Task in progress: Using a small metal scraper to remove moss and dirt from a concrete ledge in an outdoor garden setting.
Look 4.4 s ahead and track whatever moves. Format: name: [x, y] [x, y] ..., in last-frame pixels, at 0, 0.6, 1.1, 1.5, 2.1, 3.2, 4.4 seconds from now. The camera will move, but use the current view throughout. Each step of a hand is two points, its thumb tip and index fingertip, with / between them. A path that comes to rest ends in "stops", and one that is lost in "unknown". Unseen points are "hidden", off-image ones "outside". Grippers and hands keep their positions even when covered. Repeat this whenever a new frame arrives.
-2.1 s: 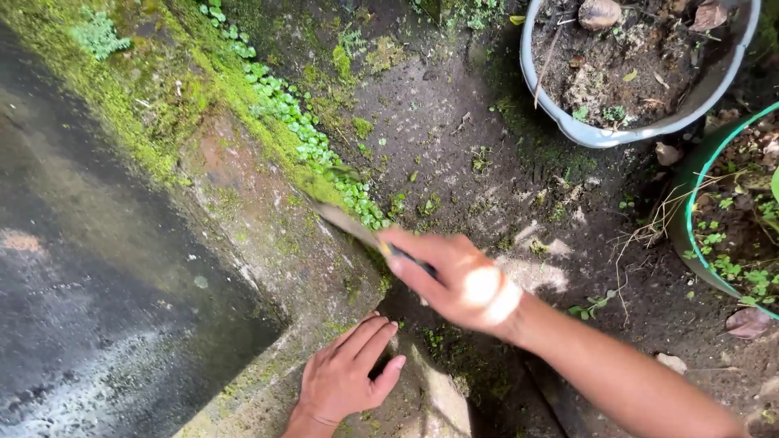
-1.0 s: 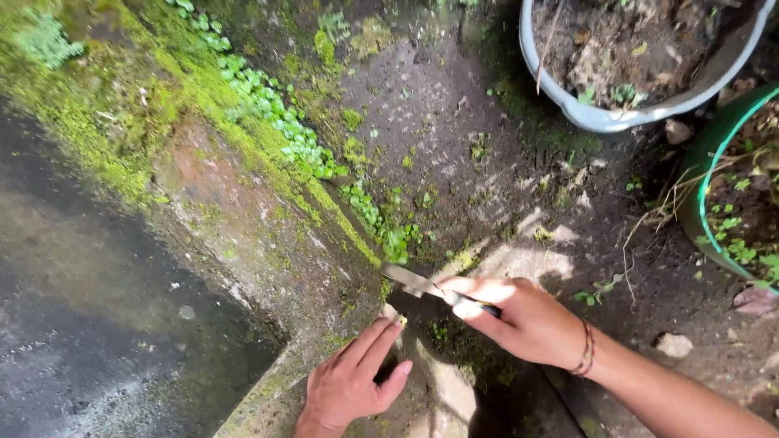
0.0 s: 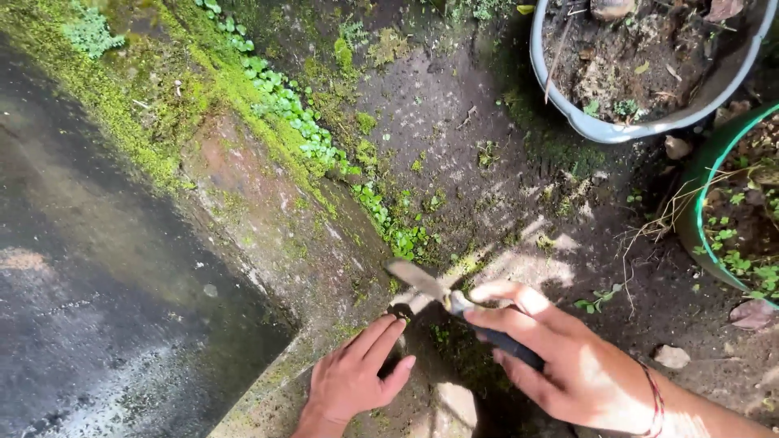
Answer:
metal scraper with black and yellow handle: [458, 303] [477, 316] [454, 304] [464, 321] [426, 257] [410, 206] [401, 251]
right hand: [505, 357]/[465, 315] [522, 353]/[524, 314] [461, 316]/[461, 299] [489, 348]/[494, 330] [426, 258]/[426, 259] [404, 199]/[397, 204] [389, 261]/[393, 255]

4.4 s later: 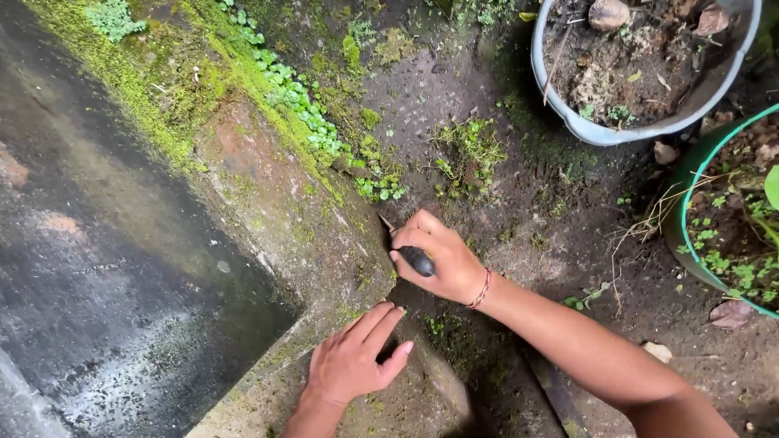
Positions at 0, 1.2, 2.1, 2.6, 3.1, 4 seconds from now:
metal scraper with black and yellow handle: [403, 247] [441, 154] [533, 288] [511, 331] outside [548, 331]
left hand: [409, 345]/[401, 309] [409, 349]/[401, 314] [411, 349]/[403, 314] [410, 349]/[402, 322] [408, 348]/[398, 327] [421, 346]/[409, 306]
right hand: [391, 256]/[395, 250] [426, 148]/[424, 154] [520, 282]/[524, 282] [502, 344]/[507, 330] outside [539, 365]/[541, 318]

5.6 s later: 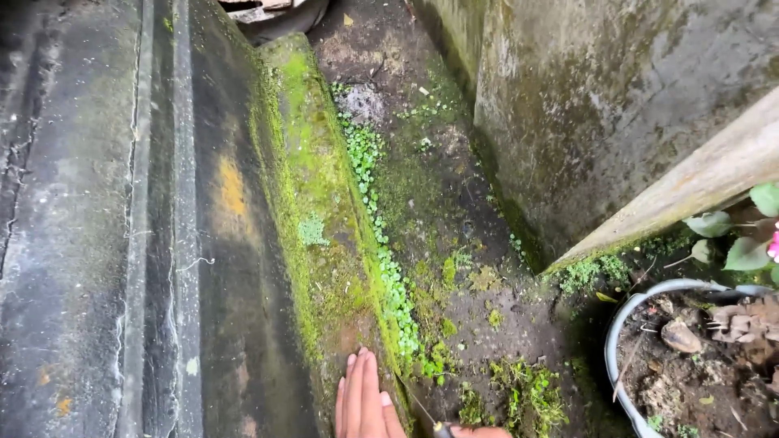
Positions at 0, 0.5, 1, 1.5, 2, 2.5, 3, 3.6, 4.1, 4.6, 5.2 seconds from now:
metal scraper with black and yellow handle: hidden hidden outside [439, 422] [418, 370] [413, 344] [445, 437] [431, 385] [410, 325] [489, 337] [440, 375]
left hand: [380, 395]/[369, 359] [382, 387]/[368, 350] [368, 404]/[359, 360] stops

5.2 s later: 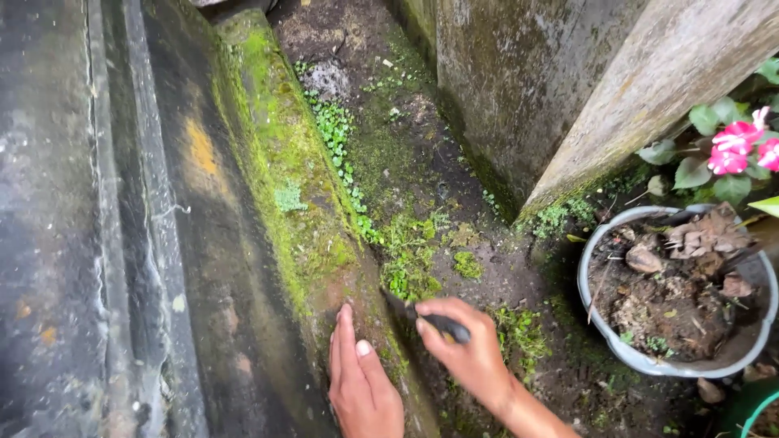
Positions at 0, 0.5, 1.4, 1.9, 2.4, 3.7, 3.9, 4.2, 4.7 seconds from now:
metal scraper with black and yellow handle: [420, 315] [393, 262] [415, 310] [443, 342] [435, 388] [470, 404] [460, 420] [422, 331] [408, 286]
right hand: [415, 328]/[411, 310] [387, 269]/[380, 260] [412, 317]/[407, 310] [435, 353]/[430, 337] [432, 400]/[429, 380] outside/[492, 391] outside/[465, 417] [413, 338]/[412, 327] [403, 294]/[403, 285]

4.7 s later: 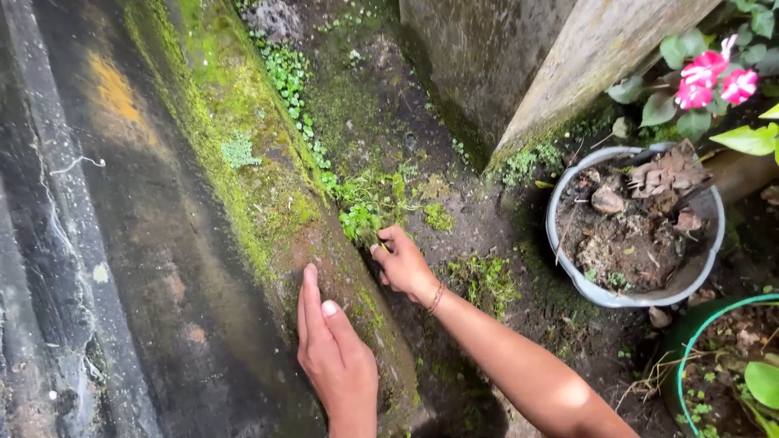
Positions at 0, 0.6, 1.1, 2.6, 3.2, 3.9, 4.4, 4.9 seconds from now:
metal scraper with black and yellow handle: [381, 242] [409, 302] [393, 176] [393, 306] [383, 279] [344, 198] [345, 188] [359, 204]
right hand: [377, 250]/[376, 242] [415, 316]/[411, 305] [404, 193]/[392, 187] [405, 329]/[395, 291] [391, 295]/[378, 261] [355, 212]/[352, 194] [354, 200]/[349, 184] [364, 214]/[356, 200]

